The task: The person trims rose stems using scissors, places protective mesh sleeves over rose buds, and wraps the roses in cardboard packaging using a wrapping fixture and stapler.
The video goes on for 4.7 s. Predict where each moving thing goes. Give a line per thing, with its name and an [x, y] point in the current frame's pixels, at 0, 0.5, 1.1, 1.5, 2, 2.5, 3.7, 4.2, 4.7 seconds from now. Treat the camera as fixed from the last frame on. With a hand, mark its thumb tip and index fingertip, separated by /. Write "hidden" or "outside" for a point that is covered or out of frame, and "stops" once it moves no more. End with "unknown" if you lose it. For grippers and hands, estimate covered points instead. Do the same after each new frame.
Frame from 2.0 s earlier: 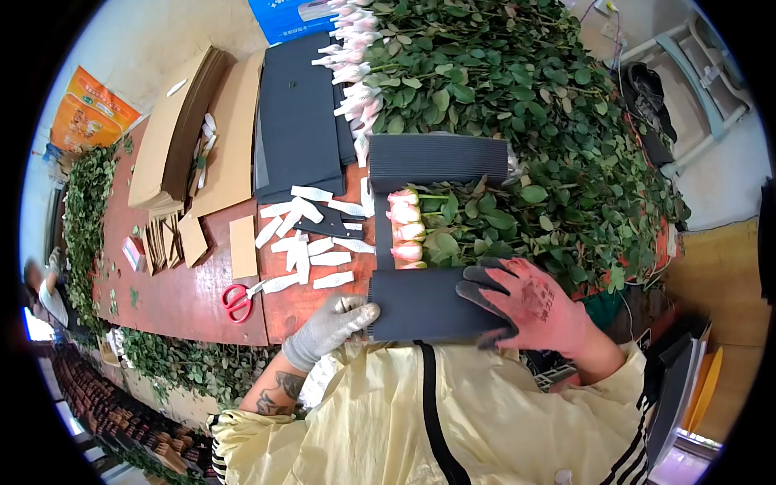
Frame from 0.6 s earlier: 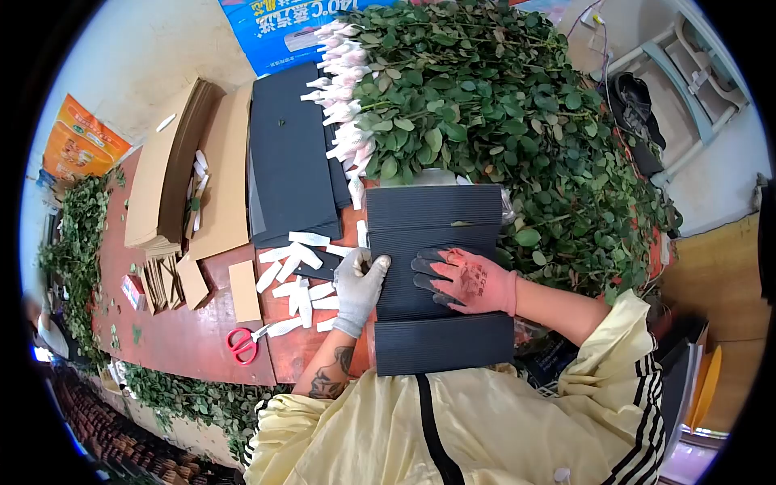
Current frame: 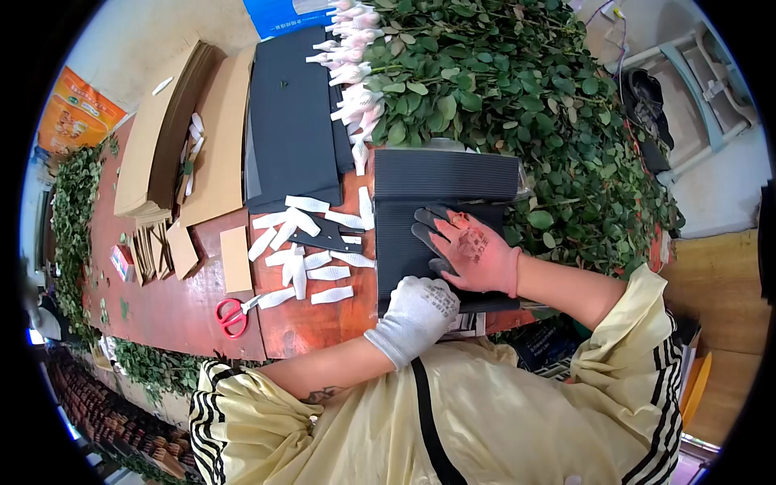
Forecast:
black stapler: [325, 235] [326, 237] [333, 240] [356, 242] [319, 200] [330, 180] [300, 283] [322, 269] [322, 269]
small brown cardboard rectangle: [235, 259] [235, 259] [235, 259] [235, 259] [235, 259] [235, 259] [235, 259] [219, 244] [421, 265]
left hand: [433, 313]/[437, 306] [320, 251]/[325, 228] [339, 232]/[324, 200] [350, 254]/[366, 249] [325, 224]/[312, 180] [342, 199]/[306, 161] [328, 303]/[343, 271] [231, 257]/[203, 242] [384, 298]/[368, 262]
right hand: [441, 277]/[429, 236] [431, 276]/[431, 239] [424, 275]/[425, 243] [428, 274]/[422, 232] [428, 276]/[424, 236] [428, 274]/[426, 232] [428, 271]/[428, 231] [427, 277]/[428, 239] [445, 259]/[432, 249]

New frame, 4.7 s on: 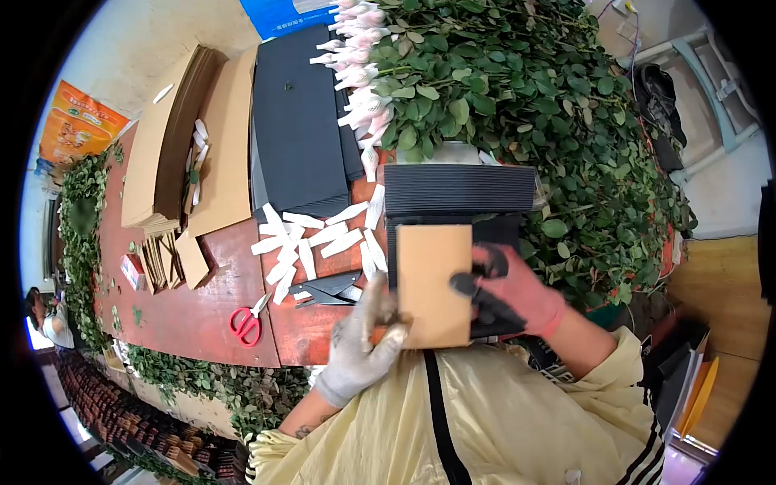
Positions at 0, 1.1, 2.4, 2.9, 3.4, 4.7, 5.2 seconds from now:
small brown cardboard rectangle: [434, 286] [439, 266] stops
bunch of roses with mesh-sleeved buds: hidden hidden [453, 59] [450, 64] [480, 26] [538, 33] [482, 34]
left hand: [397, 322]/[381, 282] [426, 336]/[434, 299] [409, 45]/[410, 45] [406, 70]/[384, 49] [391, 73]/[385, 54] [421, 95]/[413, 60] [414, 102]/[393, 66]
right hand: [459, 282]/[446, 269] [466, 259]/[464, 256] [461, 57]/[456, 39] [451, 63]/[445, 29] [481, 30]/outside [540, 24]/outside [478, 31]/[476, 4]

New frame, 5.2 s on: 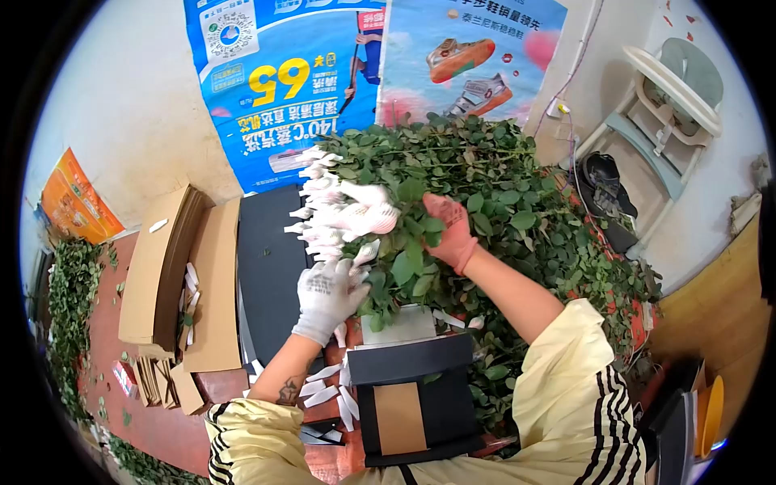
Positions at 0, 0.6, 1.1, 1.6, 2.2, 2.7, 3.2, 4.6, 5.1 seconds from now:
bunch of roses with mesh-sleeved buds: [415, 228] [444, 240] [665, 186] [687, 199] [706, 210] [693, 227] [684, 194] [712, 282] [711, 279]
left hand: [367, 291]/[348, 259] [390, 268]/[383, 241] [385, 267]/[374, 239] [389, 269]/[376, 236] [391, 265]/[384, 220] [385, 262]/[385, 221] [391, 262]/[394, 223] [555, 237]/[553, 225] [560, 239]/[553, 229]
right hand: [411, 227]/[409, 198] [442, 234]/[430, 209] [688, 178]/[680, 164] [715, 185]/[719, 175] [722, 194]/[723, 181] [714, 211]/[717, 207] [716, 190]/[711, 172] unknown

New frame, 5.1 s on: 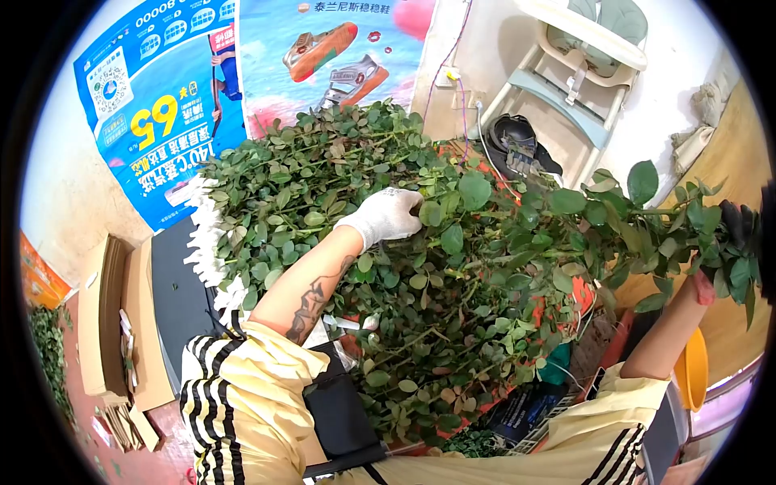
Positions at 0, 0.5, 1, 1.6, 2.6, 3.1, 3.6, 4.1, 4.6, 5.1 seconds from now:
red-handled scissors: hidden hidden hidden hidden [191, 481] [203, 477] [180, 461] [244, 407] [165, 442] [190, 474]
bunch of roses with mesh-sleeved buds: [655, 230] [630, 225] [651, 224] [641, 231] hidden hidden [590, 185] [552, 201] [526, 251] [516, 248]
single rose with mesh-sleeved bud: [420, 209] [419, 187] [411, 185] [380, 174] [280, 263] stops
left hand: [421, 221]/[416, 211] [417, 198]/[413, 193] [408, 196]/[402, 193] [377, 184]/[374, 177] [201, 482]/[188, 470] outside/[195, 477] [190, 476]/[180, 464] [241, 421]/[233, 412] [167, 450]/[159, 440] outside
right hand: [739, 243]/[738, 229] [699, 219]/[697, 209] [698, 244]/[697, 217] [673, 237]/[674, 211] unknown

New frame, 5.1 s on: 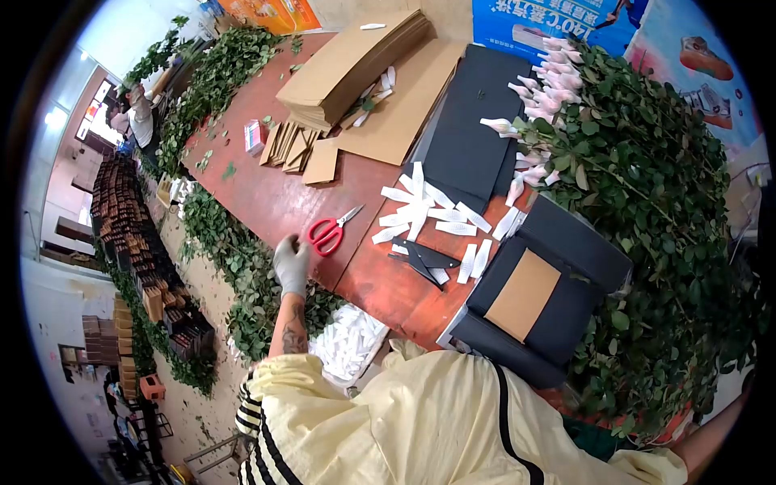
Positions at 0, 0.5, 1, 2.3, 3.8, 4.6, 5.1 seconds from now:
red-handled scissors: [331, 230] [330, 232] [442, 347] [701, 299] [408, 191] [337, 230] [342, 231]
bunch of roses with mesh-sleeved buds: [727, 339] [730, 337] hidden hidden hidden [568, 326] [580, 312]
left hand: [310, 242]/[304, 234] [324, 241]/[314, 227] [405, 394]/[434, 369] [720, 293]/[695, 312] [405, 203]/[401, 185] [341, 231]/[337, 215] [517, 286]/[530, 264]

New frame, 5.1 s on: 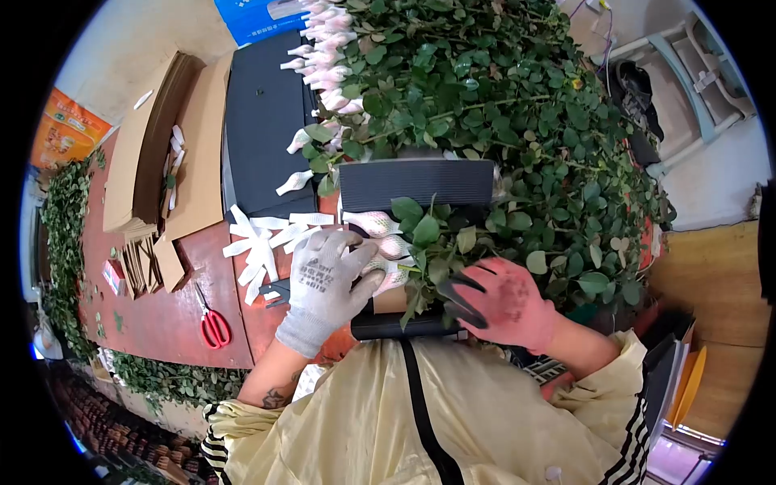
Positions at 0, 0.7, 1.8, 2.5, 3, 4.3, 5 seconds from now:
bunch of roses with mesh-sleeved buds: [461, 252] [454, 254] [456, 260] [457, 262] [494, 250] [456, 255] [453, 243]
left hand: [374, 275]/[371, 245] [385, 322]/[389, 297] [382, 316]/[377, 289] [400, 292]/[402, 270] [436, 302]/[440, 278] [388, 315]/[399, 291] [336, 266]/[340, 254]
right hand: [464, 312]/[460, 276] [450, 297]/[436, 273] [470, 294]/[461, 256] [466, 303]/[459, 289] [550, 321]/[545, 285] [460, 272]/[450, 239] [430, 311]/[409, 276]

